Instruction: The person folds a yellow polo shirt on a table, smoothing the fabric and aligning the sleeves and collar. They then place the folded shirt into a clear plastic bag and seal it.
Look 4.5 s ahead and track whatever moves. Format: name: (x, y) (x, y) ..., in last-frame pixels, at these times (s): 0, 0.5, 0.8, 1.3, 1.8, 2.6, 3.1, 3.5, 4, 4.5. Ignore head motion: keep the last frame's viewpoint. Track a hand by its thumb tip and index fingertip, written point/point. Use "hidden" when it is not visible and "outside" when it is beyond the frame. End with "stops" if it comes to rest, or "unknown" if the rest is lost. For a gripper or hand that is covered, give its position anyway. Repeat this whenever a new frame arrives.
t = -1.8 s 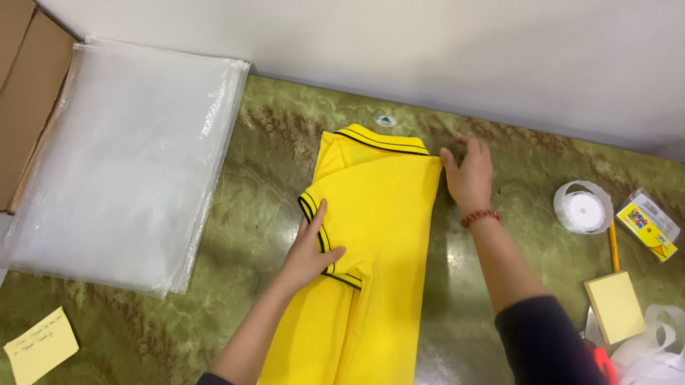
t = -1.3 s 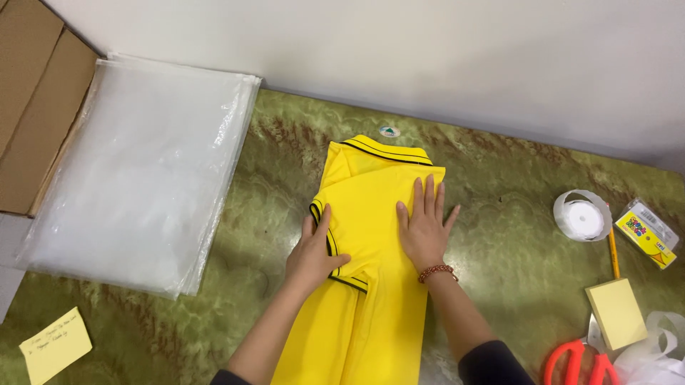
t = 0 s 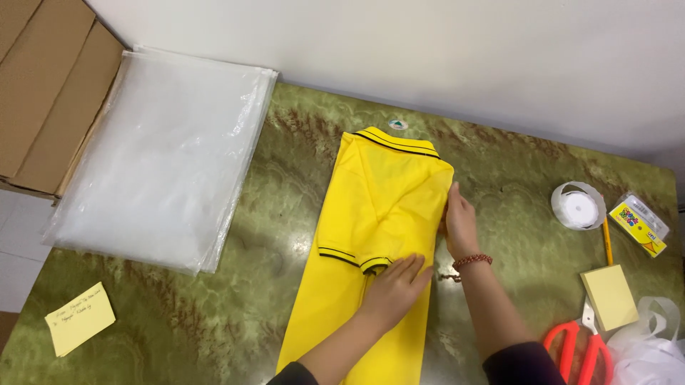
yellow polo shirt: (364, 294) (369, 294) (370, 295) (372, 298) (367, 293) (369, 290) (375, 257) stops
left hand: (412, 285)/(429, 268) (348, 265)/(384, 247) (370, 267)/(366, 238) (377, 290)/(364, 287) (343, 338)/(329, 301) (340, 356)/(334, 320) (347, 305)/(344, 272) (348, 305)/(345, 271) (350, 280)/(343, 247) (359, 305)/(360, 274)
right hand: (455, 183)/(451, 211) (441, 161)/(438, 163) (445, 161)/(444, 157) (388, 315)/(395, 286) (365, 329)/(378, 298) (362, 356)/(375, 325) (372, 307)/(383, 280) (375, 269)/(390, 241) outside (372, 287)/(384, 254)

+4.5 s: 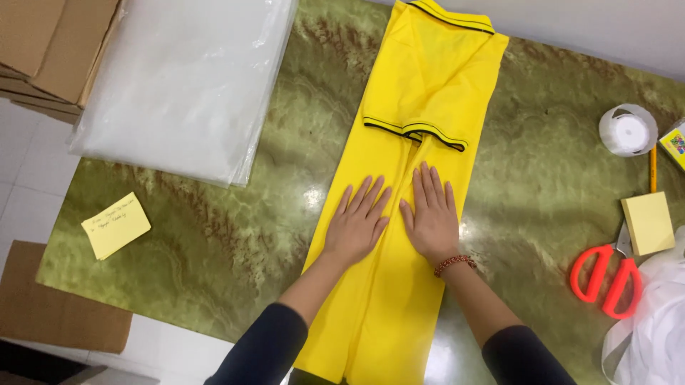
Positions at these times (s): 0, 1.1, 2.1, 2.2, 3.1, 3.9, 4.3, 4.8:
yellow polo shirt: (402, 184) (402, 184) (405, 163) (402, 165) (406, 160) (408, 155) stops
left hand: (387, 218)/(390, 187) outside/(355, 330) (359, 300)/(343, 277) (353, 325)/(347, 279) (357, 227)/(373, 213) (314, 263)/(309, 243) (314, 263)/(305, 236) (359, 297)/(373, 256)
right hand: (402, 202)/(415, 170) outside/(356, 379) (413, 282)/(396, 271) (410, 278)/(394, 269) (433, 242)/(420, 228) (433, 308)/(451, 286) (434, 300)/(461, 288) (383, 279)/(392, 248)

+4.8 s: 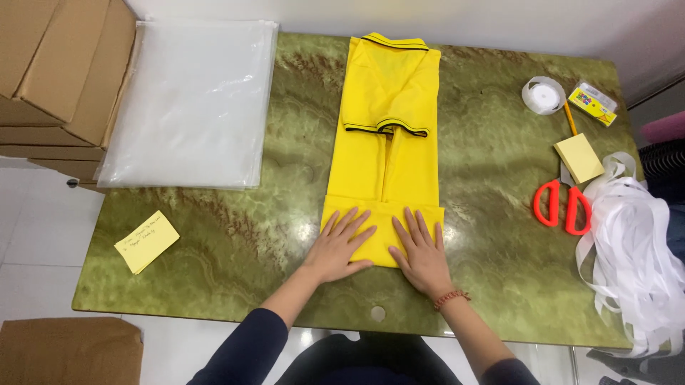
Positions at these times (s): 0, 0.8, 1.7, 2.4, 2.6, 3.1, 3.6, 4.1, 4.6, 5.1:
yellow polo shirt: (387, 153) (390, 160) (388, 184) (409, 264) (404, 255) (402, 242) (403, 235) (409, 213) stops
left hand: (374, 264)/(378, 227) (359, 252)/(363, 244) (322, 265)/(328, 252) (365, 195)/(374, 198) (377, 171)/(378, 178) (387, 171)/(373, 169) (368, 183)/(363, 160) (379, 175)/(382, 148) (400, 181)/(394, 156) (418, 221)/(417, 192)
right hand: (390, 247)/(391, 219) (386, 266)/(382, 230) (444, 283)/(438, 275) (494, 235)/(485, 232) (477, 215)/(470, 216) (464, 203)/(462, 210) (465, 221)/(465, 231) (460, 180)/(473, 168) (424, 188)/(428, 169) (443, 201)/(448, 180)

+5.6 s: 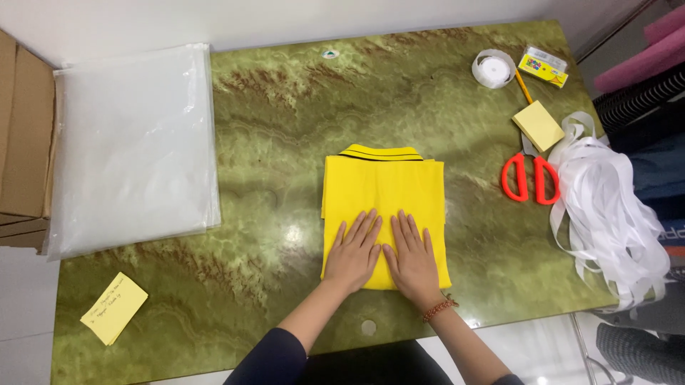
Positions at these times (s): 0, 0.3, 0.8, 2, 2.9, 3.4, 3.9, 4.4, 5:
yellow polo shirt: (384, 219) (384, 219) (384, 219) (382, 225) (365, 130) (359, 187) (359, 189) (354, 227) (356, 224)
left hand: (380, 245)/(380, 219) (383, 245)/(379, 216) (356, 271)/(350, 240) (343, 167)/(317, 147) (305, 161)/(308, 140) (312, 233)/(315, 216) (339, 198)/(341, 188) (353, 229)/(344, 237) (318, 197)/(301, 176)
right hand: (384, 245)/(390, 218) (443, 281)/(448, 253) (401, 265)/(407, 237) (421, 172)/(441, 164) (434, 160)/(444, 143) (420, 230)/(417, 214) (367, 209)/(368, 203) (367, 221)/(371, 227) (392, 189)/(402, 170)

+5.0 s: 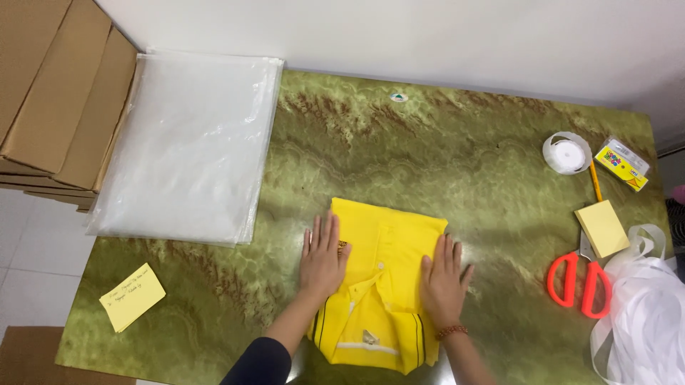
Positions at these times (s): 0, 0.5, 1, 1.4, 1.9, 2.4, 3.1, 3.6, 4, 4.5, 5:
yellow polo shirt: (380, 283) (380, 283) (376, 281) (377, 255) (370, 246) stops
clear plastic bag: (190, 148) (190, 148) (190, 148) (190, 148) (190, 148) (187, 151) (201, 179) (203, 191) (208, 208) (247, 208) (236, 180)
left hand: (348, 244)/(337, 216) (374, 245)/(362, 212) (302, 255)/(289, 228) (253, 266)/(254, 249) (243, 250)/(231, 235) (214, 234)/(214, 234) (197, 261)/(192, 261) (146, 239)/(183, 233) (123, 260)/(157, 252) (161, 282)/(153, 249) (170, 238)/(156, 208)
right hand: (426, 255)/(441, 236) (404, 223)/(412, 202) (347, 258)/(350, 229) (348, 226)/(347, 204) (257, 233)/(260, 227) (216, 207)/(237, 214) (246, 228)/(247, 221) (179, 296)/(194, 282) (209, 260)/(229, 259) (315, 216)/(320, 210) (278, 263)/(285, 258)

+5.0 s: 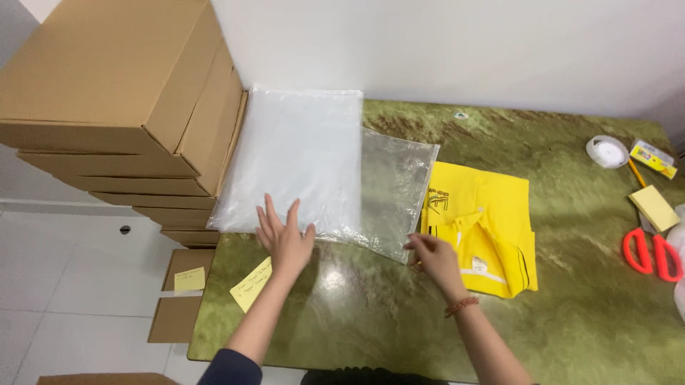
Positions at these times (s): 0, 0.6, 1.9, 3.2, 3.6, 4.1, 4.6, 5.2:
clear plastic bag: (348, 182) (326, 175) (330, 197) (319, 192) (321, 193) (323, 188) (345, 173) (383, 152)
left hand: (312, 226)/(298, 201) (331, 272)/(331, 259) (337, 278)/(342, 287) (322, 272)/(323, 261) (309, 277)/(320, 254) (312, 229)/(326, 199) (351, 234)/(374, 206) (384, 242)/(408, 215)
right hand: (407, 242)/(407, 242) (378, 250)/(379, 252) (375, 259)/(371, 272) (412, 233)/(405, 245) (383, 246)/(388, 253) (360, 236)/(364, 218) (361, 222)/(357, 199) (375, 214)/(367, 170)

